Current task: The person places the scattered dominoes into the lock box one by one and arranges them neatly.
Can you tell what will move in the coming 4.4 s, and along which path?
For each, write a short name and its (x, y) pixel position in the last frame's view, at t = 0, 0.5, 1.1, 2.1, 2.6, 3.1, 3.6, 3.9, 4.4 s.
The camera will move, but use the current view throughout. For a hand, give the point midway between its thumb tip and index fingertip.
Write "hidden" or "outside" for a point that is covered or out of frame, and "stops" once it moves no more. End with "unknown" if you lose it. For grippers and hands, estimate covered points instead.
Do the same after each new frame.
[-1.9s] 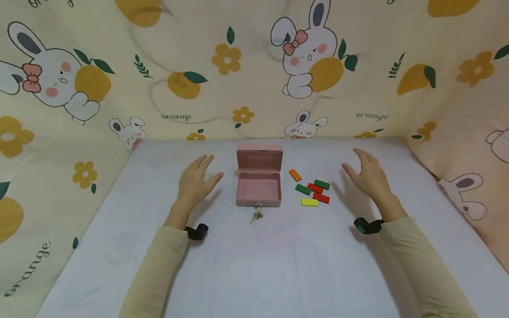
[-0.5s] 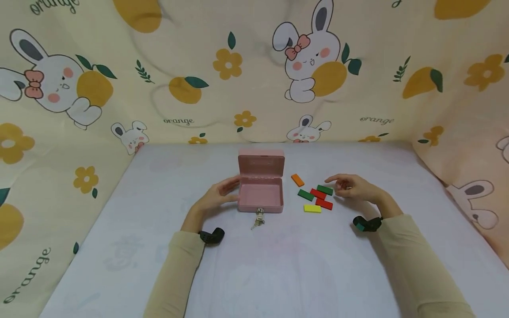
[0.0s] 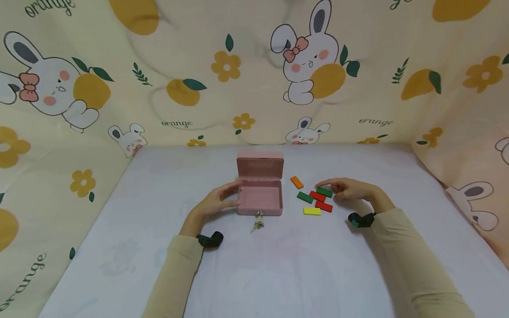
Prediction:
green domino: (324, 192) (325, 193) (325, 191) (307, 189) (293, 189) (281, 186) (268, 189) (263, 188) (253, 191)
right hand: (330, 193) (329, 194) (331, 192) (313, 191) (300, 189) (287, 188) (276, 189) (269, 190) (259, 193)

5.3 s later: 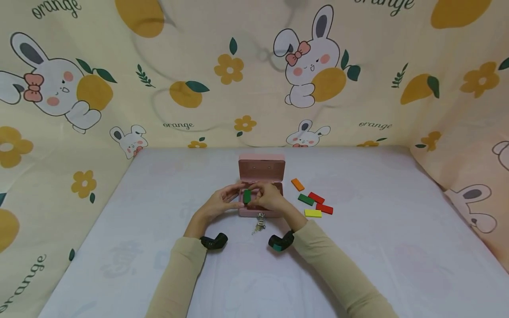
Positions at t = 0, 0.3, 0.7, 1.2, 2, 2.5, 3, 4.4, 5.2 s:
right hand: (253, 198) (251, 199) (250, 199) (250, 199) (265, 199) (280, 202) (296, 209) (325, 196) (322, 197)

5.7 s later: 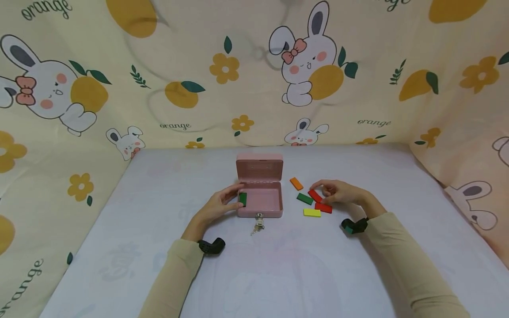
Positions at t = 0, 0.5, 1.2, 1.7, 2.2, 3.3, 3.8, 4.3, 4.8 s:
red domino: (315, 195) (315, 195) (314, 191) (308, 192) (300, 192) (277, 193) (268, 193) (261, 192) (254, 194)
right hand: (320, 196) (320, 195) (320, 192) (313, 192) (306, 192) (283, 195) (274, 193) (266, 194) (260, 195)

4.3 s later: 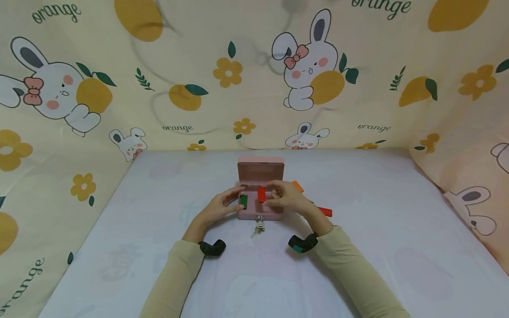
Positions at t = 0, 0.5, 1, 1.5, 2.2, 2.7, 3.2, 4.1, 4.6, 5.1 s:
red domino: (262, 194) (256, 195) (252, 198) (253, 200) (251, 201) (250, 201) (250, 212) stops
right hand: (267, 196) (261, 197) (257, 198) (256, 199) (255, 201) (255, 203) (255, 202) (261, 200) (275, 203) (295, 205)

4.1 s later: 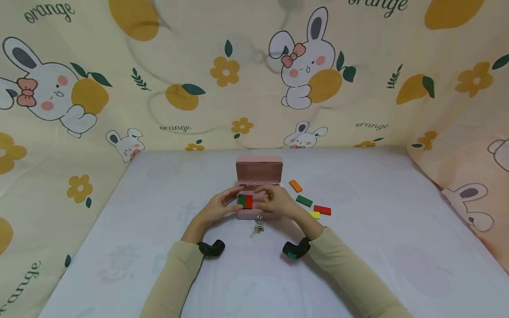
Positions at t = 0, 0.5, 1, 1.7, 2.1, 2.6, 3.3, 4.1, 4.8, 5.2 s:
pink lock box with keys: (259, 192) (259, 192) (259, 196) (260, 202) (260, 203) (260, 204) hidden hidden (269, 207) (269, 207)
orange domino: (295, 185) (295, 185) (295, 185) (295, 185) (295, 185) (295, 185) (295, 186) (298, 186) (300, 189) (300, 195)
left hand: (249, 196) (248, 197) (248, 202) (247, 209) stops
right hand: (260, 199) (274, 202) (293, 204) (310, 188) (306, 184) (303, 185) (301, 187) (304, 186) (306, 191) (307, 196)

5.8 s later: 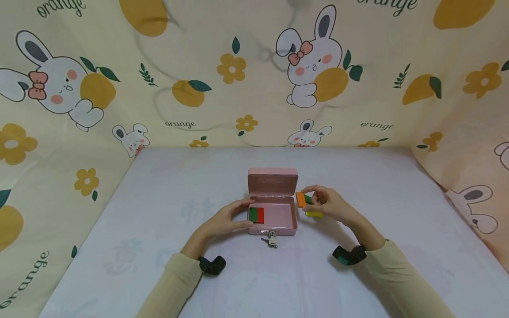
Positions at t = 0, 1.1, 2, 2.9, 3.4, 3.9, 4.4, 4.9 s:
orange domino: (301, 200) (283, 205) (266, 209) (268, 214) stops
right hand: (306, 202) (290, 207) (272, 210) (273, 214) (272, 216) (271, 216) (276, 217) (292, 218)

